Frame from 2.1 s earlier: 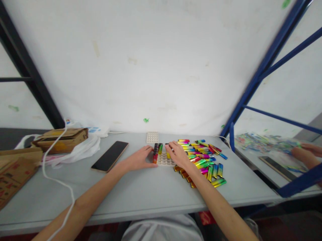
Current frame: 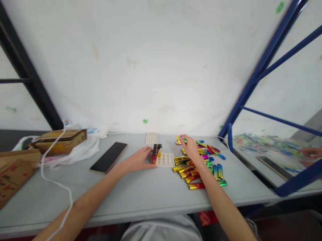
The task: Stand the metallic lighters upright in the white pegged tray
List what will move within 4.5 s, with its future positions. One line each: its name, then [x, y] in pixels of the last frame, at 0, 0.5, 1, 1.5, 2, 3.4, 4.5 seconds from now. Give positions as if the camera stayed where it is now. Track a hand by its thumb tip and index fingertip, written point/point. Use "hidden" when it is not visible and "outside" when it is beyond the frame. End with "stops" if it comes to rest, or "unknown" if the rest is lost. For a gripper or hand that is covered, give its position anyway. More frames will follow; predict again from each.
green-gold lighter: [180, 142] [173, 146] [173, 148] [170, 148] [163, 155] [159, 155] [159, 155]
pink-gold lighter: [183, 142] [183, 142] [183, 142] [183, 142] [183, 142] [180, 144] [171, 145]
right hand: [180, 139]/[178, 139] [171, 141]/[171, 147] [172, 141]/[174, 152] [170, 140]/[167, 150] [161, 150]/[163, 151] [178, 146]/[179, 146] [170, 138]/[169, 147]

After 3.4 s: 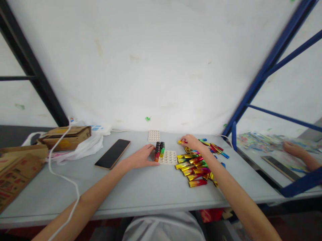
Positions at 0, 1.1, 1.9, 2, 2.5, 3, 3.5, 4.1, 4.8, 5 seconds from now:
pink-gold lighter: [183, 142] [174, 143] [172, 146] [171, 148] [164, 154] [162, 156] stops
red-gold lighter: hidden hidden hidden hidden hidden hidden [181, 148] [178, 136] [175, 144] [173, 146]
right hand: [181, 144]/[182, 144] [173, 136]/[172, 145] [173, 137]/[167, 142] [169, 141]/[167, 144] [162, 154]/[163, 153] [161, 153]/[168, 155] [184, 150]/[180, 147] [180, 132]/[178, 129] [174, 135]/[175, 148] [172, 142]/[175, 149]

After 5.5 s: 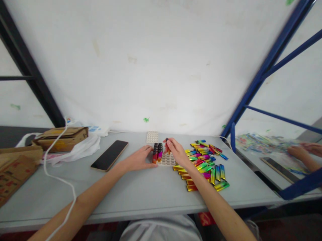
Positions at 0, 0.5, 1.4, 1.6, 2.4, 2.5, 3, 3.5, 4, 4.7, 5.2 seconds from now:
red-gold lighter: [168, 147] [160, 157] stops
silver-gold lighter: hidden hidden [189, 149] [189, 150] [180, 141] [180, 141] [179, 143] [175, 144] [167, 148] stops
right hand: [167, 141]/[164, 143] [159, 159]/[163, 159] [187, 150]/[186, 144] [187, 150]/[186, 147] [176, 139]/[178, 145] [178, 137]/[177, 144] [179, 134]/[179, 147] [175, 137]/[171, 147] [166, 145]/[167, 144] [164, 150]/[162, 147] [189, 139]/[190, 139]

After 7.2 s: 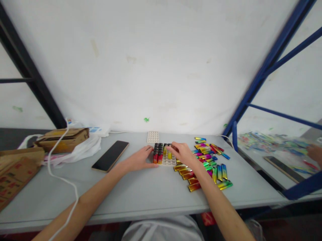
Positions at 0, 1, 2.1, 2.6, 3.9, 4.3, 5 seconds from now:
blue-gold lighter: [200, 139] [199, 138] [178, 140] [178, 142] [167, 151] [166, 151] [165, 153]
right hand: [167, 148]/[172, 153] [197, 137]/[195, 137] [174, 136]/[176, 142] [177, 133]/[175, 145] [164, 152]/[167, 151] [165, 153]/[167, 155] [182, 156]/[181, 153]

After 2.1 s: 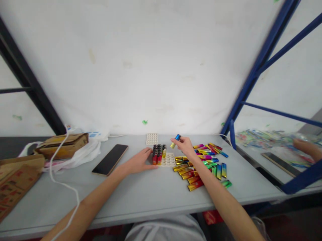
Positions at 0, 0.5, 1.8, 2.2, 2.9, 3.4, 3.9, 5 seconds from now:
blue-gold lighter: [176, 141] [175, 143] [165, 152] stops
silver-gold lighter: hidden hidden hidden hidden [181, 157] [180, 156] [183, 141] [174, 145]
right hand: [171, 137]/[174, 143] [175, 134]/[173, 146] [163, 153]/[166, 152] [164, 154]/[166, 156] [181, 156]/[180, 154] [179, 158]/[179, 157] [179, 139]/[180, 140] [170, 144]/[175, 152]

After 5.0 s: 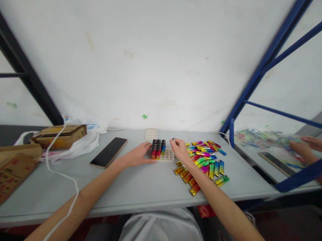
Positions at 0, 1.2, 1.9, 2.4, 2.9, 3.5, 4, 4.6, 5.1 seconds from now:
silver-gold lighter: [174, 141] [165, 153] stops
red-gold lighter: [211, 146] [211, 146] [211, 146] [211, 146] [211, 145] [181, 129] [175, 141] [176, 142] [170, 142]
pile of metallic lighters: [201, 165] [201, 165] [201, 162] [200, 154] stops
right hand: [170, 139]/[174, 147] [163, 154]/[168, 154] [192, 184]/[189, 166] [194, 164]/[191, 152] [211, 141]/[208, 141] [181, 129]/[182, 128] [172, 136]/[168, 136] [170, 142]/[173, 148] [166, 143]/[168, 147]

